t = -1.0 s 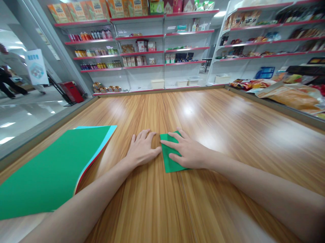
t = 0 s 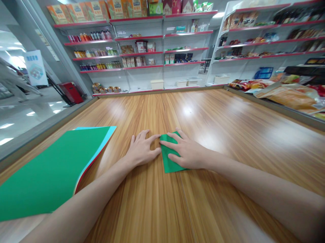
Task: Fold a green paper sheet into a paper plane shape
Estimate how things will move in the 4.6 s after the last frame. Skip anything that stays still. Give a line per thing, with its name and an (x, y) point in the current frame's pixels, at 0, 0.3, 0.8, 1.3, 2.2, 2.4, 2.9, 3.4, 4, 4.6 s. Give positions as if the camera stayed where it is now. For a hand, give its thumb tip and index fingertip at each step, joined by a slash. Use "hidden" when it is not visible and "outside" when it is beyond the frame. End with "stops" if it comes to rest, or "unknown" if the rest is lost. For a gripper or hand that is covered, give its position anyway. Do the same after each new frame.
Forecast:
small folded green paper: (174, 151) (174, 152) (174, 152) (176, 154) (172, 145) (171, 146) (170, 141) (167, 137) (169, 127) (171, 130)
left hand: (160, 147)/(160, 135) (169, 162)/(164, 135) (172, 167)/(167, 136) (174, 173)/(171, 143) (168, 136)/(171, 141) (167, 139)/(169, 142) (165, 133)/(167, 133) (158, 129)/(157, 135) (172, 136)/(172, 158) (182, 151)/(176, 169)
right hand: (168, 156)/(161, 143) (167, 156)/(160, 142) (167, 158)/(161, 142) (168, 160)/(162, 142) (182, 136)/(180, 141) (182, 136)/(189, 155) (182, 142)/(188, 165) (174, 151)/(190, 174) (177, 143)/(188, 172) (177, 143)/(185, 166)

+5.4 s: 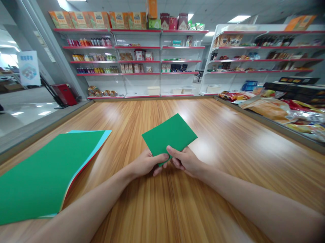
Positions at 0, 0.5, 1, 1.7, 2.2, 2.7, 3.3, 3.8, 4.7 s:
small folded green paper: (169, 138) (168, 137) (169, 135) (164, 135) (162, 135) (161, 130) (151, 133) (147, 133) (154, 133)
left hand: (170, 154)/(164, 166) (164, 153)/(154, 163) (164, 152)/(165, 158) (157, 151)/(158, 157) (156, 150)/(156, 156) (147, 134)/(143, 144) (167, 142)/(157, 155) (162, 139)/(153, 155) (165, 144)/(155, 160)
right hand: (169, 146)/(179, 162) (171, 143)/(183, 161) (172, 143)/(182, 157) (174, 141)/(184, 158) (178, 136)/(186, 155) (170, 143)/(176, 160) (167, 144)/(171, 168) (175, 137)/(174, 164) (163, 151)/(172, 172)

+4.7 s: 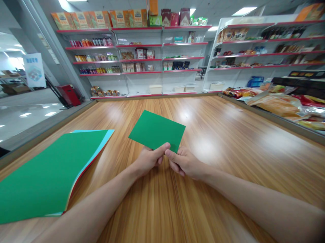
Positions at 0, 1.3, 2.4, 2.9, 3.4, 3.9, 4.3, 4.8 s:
small folded green paper: (157, 132) (176, 136) (161, 134) (157, 128) (162, 136) (138, 124) (166, 132) (165, 130)
left hand: (169, 143)/(158, 159) (170, 154)/(170, 167) (151, 149)/(145, 163) (167, 135)/(163, 158) (171, 142)/(161, 162) (145, 125)/(138, 145) (169, 138)/(162, 159) (148, 126)/(147, 148)
right hand: (166, 150)/(177, 172) (171, 146)/(179, 167) (180, 138)/(189, 157) (174, 142)/(173, 164) (169, 156)/(183, 172) (167, 159)/(178, 183) (166, 155)/(175, 177) (171, 148)/(183, 171)

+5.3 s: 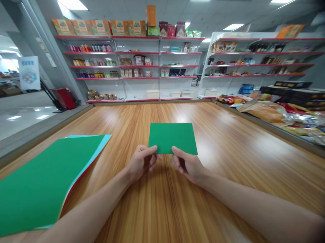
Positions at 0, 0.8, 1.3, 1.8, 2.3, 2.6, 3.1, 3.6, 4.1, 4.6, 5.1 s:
small folded green paper: (173, 138) (176, 143) (173, 140) (170, 140) (165, 138) (160, 136) (154, 138) stops
left hand: (158, 147)/(161, 160) (170, 151)/(167, 178) (171, 158)/(170, 175) (171, 161)/(167, 177) (164, 159)/(155, 174) (150, 148)/(146, 160) (157, 141)/(157, 158) (157, 143)/(157, 160) (156, 142)/(161, 151) (159, 146)/(159, 151) (158, 143)/(157, 143)
right hand: (173, 146)/(178, 166) (176, 151)/(177, 180) (173, 147)/(176, 175) (171, 149)/(174, 177) (181, 135)/(186, 156) (180, 137)/(184, 155) (167, 150)/(170, 169) (166, 152)/(168, 171) (166, 152)/(168, 169) (165, 155)/(167, 170) (165, 152)/(168, 169)

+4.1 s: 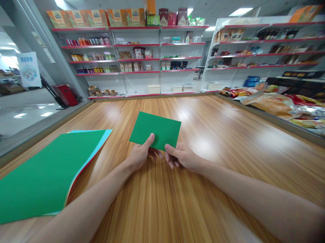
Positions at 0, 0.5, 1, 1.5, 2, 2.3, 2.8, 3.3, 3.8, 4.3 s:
small folded green paper: (156, 132) (156, 132) (154, 131) (165, 132) (177, 131) (178, 134) (161, 127) (168, 126) (173, 127) (171, 129)
left hand: (155, 135)/(161, 144) (159, 139)/(159, 144) (158, 136)/(157, 136) (157, 142)/(158, 142) (167, 143)/(163, 161) (167, 145)/(161, 162) (156, 144)/(148, 158) (163, 143)/(158, 159) (168, 144)/(165, 165) (171, 146)/(167, 168)
right hand: (166, 144)/(168, 161) (165, 147)/(167, 163) (165, 144)/(168, 162) (187, 127)/(186, 146) (169, 139)/(172, 160) (171, 139)/(173, 164) (186, 123)/(189, 143) (176, 132)/(174, 151) (169, 140)/(173, 161) (172, 135)/(179, 156)

